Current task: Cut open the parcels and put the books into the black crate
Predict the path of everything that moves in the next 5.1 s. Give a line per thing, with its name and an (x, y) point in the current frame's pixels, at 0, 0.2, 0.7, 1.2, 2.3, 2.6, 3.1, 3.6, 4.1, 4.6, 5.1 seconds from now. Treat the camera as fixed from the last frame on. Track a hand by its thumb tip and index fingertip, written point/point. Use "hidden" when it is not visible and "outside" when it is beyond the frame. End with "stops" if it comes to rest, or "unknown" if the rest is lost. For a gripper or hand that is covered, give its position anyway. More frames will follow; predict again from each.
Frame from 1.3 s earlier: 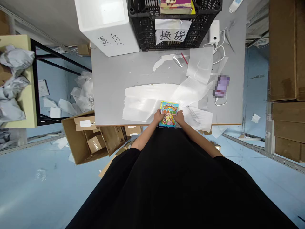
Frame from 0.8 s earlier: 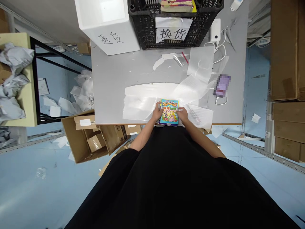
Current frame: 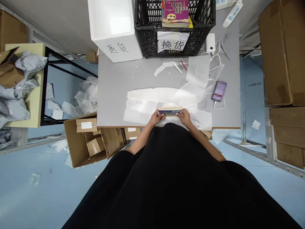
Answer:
colorful children's book stack: (170, 111) (171, 111) (170, 109) (169, 112) (175, 22) (175, 14) stops
white foam wrapping sheets: (190, 95) (190, 95) (190, 95) (190, 95) (190, 95) (190, 95) (186, 95) (170, 103) (168, 113) (167, 127) (165, 142)
right hand: (176, 113)/(178, 113) (176, 113)/(178, 113) (177, 107)/(176, 109) (175, 114)/(175, 112) (183, 21)/(184, 16) (184, 17)/(184, 12) (173, 102)/(174, 96) (167, 116)/(163, 112) (165, 130)/(161, 130) unknown

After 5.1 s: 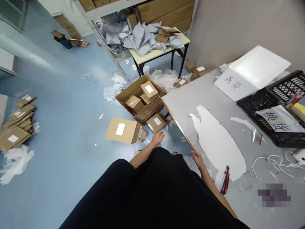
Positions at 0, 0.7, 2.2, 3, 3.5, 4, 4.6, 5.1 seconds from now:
squarish cardboard parcel: (135, 104) (135, 104) (131, 101) (150, 77) (190, 96) (198, 97) (204, 94) (204, 94)
left hand: (164, 135)/(164, 133) (134, 114)/(134, 113) (128, 106)/(128, 106) (136, 86)/(136, 81) (175, 101)/(177, 95) (182, 102)/(185, 97) (178, 97)/(176, 94) (137, 98)/(136, 96)

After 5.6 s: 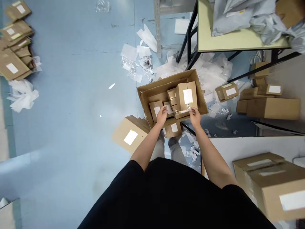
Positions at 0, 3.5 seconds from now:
long cardboard parcel: (187, 96) (282, 200)
left hand: (167, 111)/(167, 106) (259, 186)/(247, 170)
right hand: (190, 110)/(190, 108) (261, 194)/(267, 185)

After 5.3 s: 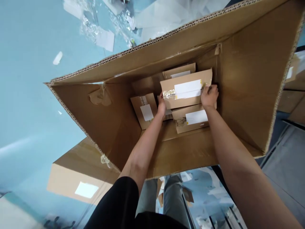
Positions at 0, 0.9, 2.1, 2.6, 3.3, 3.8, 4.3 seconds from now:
long cardboard parcel with shiny tape: (187, 90) hidden hidden outside outside outside outside
left hand: (163, 97)/(164, 92) (120, 154)/(132, 138) unknown
right hand: (207, 85)/(207, 86) (301, 196)/(271, 160) outside outside outside outside outside

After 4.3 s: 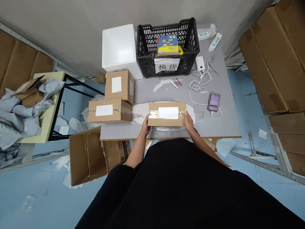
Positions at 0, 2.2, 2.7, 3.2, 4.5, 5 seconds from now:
left hand: (149, 116)/(152, 114) (149, 116)/(153, 116) (151, 121)/(152, 119) (150, 120)/(152, 118) (151, 119)/(154, 119) (151, 122)/(152, 118)

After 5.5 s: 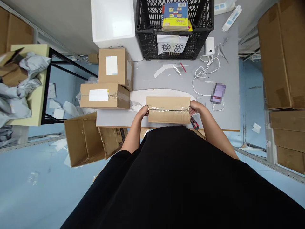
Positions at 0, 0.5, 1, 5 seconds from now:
long cardboard parcel with shiny tape: (168, 110) (169, 107) (168, 107) (167, 103)
left hand: (151, 106)/(151, 108) (151, 104)/(152, 108) (150, 113)/(152, 106) (157, 104)/(153, 99)
right hand: (185, 100)/(185, 104) (184, 106)/(185, 109) (184, 111)/(181, 108) (181, 101)/(175, 103)

